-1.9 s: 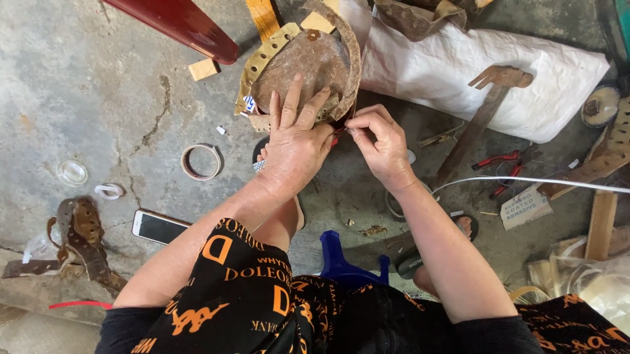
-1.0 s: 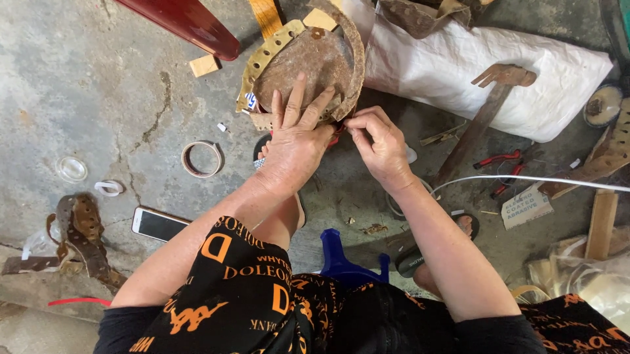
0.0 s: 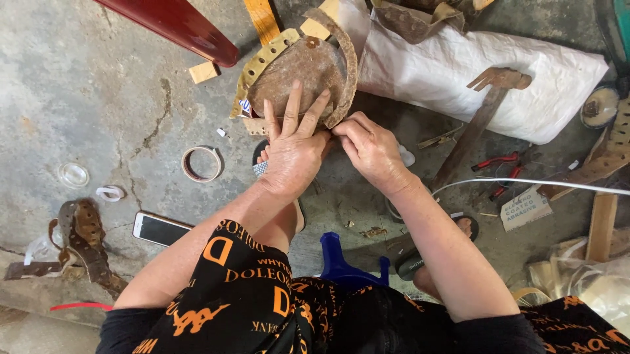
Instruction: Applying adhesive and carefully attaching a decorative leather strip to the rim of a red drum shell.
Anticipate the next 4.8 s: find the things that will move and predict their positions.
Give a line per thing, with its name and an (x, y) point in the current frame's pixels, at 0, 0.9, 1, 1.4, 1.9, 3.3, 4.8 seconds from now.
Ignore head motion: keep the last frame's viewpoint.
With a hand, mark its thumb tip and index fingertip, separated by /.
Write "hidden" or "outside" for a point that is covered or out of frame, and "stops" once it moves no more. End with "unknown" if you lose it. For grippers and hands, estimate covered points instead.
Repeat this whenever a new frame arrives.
red drum shell with hide top: (300, 81) (301, 121) (305, 124) (302, 125) (304, 126) (308, 122) (310, 117)
dark brown perforated leather strip: (330, 133) (303, 105) (311, 112) (313, 131) (320, 139) (330, 128) (325, 145)
left hand: (330, 139)/(323, 135) (284, 139)/(282, 138) (288, 144)/(286, 142) (296, 152)/(294, 150) (305, 162)/(301, 160) (321, 152)/(319, 145) (326, 153)/(326, 153)
right hand: (342, 137)/(336, 134) (372, 118)/(368, 104) (369, 114)/(364, 100) (346, 104)/(337, 90) (345, 94)/(332, 80) (316, 142)/(339, 68) (330, 149)/(321, 139)

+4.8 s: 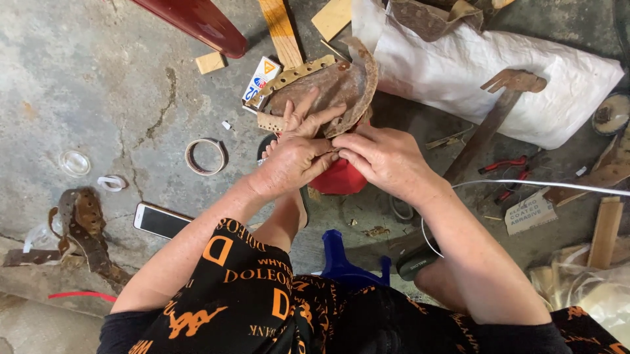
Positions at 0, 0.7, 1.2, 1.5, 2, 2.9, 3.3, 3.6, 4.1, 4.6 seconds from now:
left hand: (337, 154)/(337, 154) (342, 154)/(338, 141) (333, 143)/(319, 101) (300, 135)/(283, 91) (291, 144)/(259, 93) (327, 167)/(322, 153) (330, 156)/(324, 150) (328, 148)/(323, 145) (320, 146)/(323, 151) (324, 153)/(329, 156)
right hand: (342, 150)/(334, 139) (355, 148)/(353, 141) (352, 148)/(356, 143) (352, 148)/(356, 146) (351, 148)/(356, 145) (352, 150)/(355, 144) (351, 152)/(350, 145) (352, 153)/(351, 146) (351, 152)/(348, 144) (348, 164)/(350, 151)

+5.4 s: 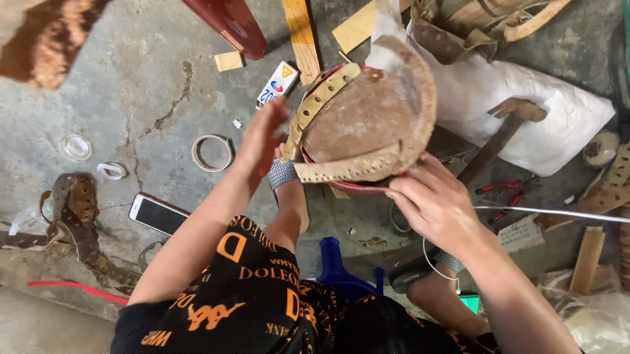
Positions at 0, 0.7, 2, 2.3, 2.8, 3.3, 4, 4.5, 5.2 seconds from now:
red drum shell with hide top: (362, 128) (350, 141) (364, 141) (367, 144) (367, 146) (362, 152) (361, 148) stops
dark brown perforated leather strip: (366, 190) (363, 144) (333, 135) (332, 142) (329, 150) (316, 161) (313, 162) hidden hidden
left hand: (266, 99)/(282, 100) (279, 99)/(288, 89) (331, 92)/(341, 78) (336, 100)/(346, 89) (326, 121)/(341, 91) (326, 202)/(324, 116) (331, 194)/(318, 113) (334, 201)/(311, 114) (337, 197)/(313, 116)
right hand: (388, 188)/(388, 188) (423, 179)/(426, 182) (399, 176)/(399, 177) (398, 178)/(400, 179) (408, 177)/(410, 176) (402, 176)/(405, 174) (401, 171)/(402, 165) stops

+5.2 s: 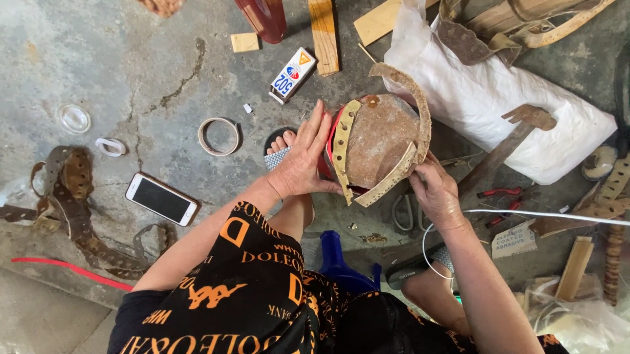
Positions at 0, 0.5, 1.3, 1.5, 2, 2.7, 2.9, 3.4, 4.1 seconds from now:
red drum shell with hide top: (374, 145) (374, 137) (366, 118) (365, 118) (365, 119) (356, 116) (355, 113) (350, 109) (347, 107)
dark brown perforated leather strip: hidden hidden (389, 159) (392, 159) (392, 156) (380, 151) (373, 147) (370, 142) (370, 142)
left hand: (346, 195)/(330, 112) (352, 181)/(333, 109) (349, 167)/(318, 84) (348, 165)/(316, 85) (346, 170)/(314, 87) (336, 168)/(300, 88) (301, 154)/(284, 90) (286, 140)/(268, 131) (324, 156)/(309, 144)
right hand: (408, 170)/(410, 165) (407, 167)/(409, 158) (400, 158)/(404, 137) (400, 160)/(404, 138) (400, 156)/(403, 145) (394, 149)/(395, 140) (389, 144)/(391, 135) stops

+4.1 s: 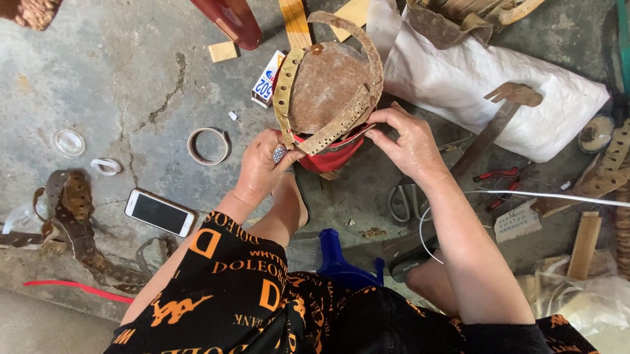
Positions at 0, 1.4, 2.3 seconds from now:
left hand: (305, 155)/(288, 145) (314, 156)/(286, 155) (347, 146)/(344, 128)
right hand: (368, 132)/(367, 123) (363, 132)/(361, 122) (361, 148)/(357, 132)

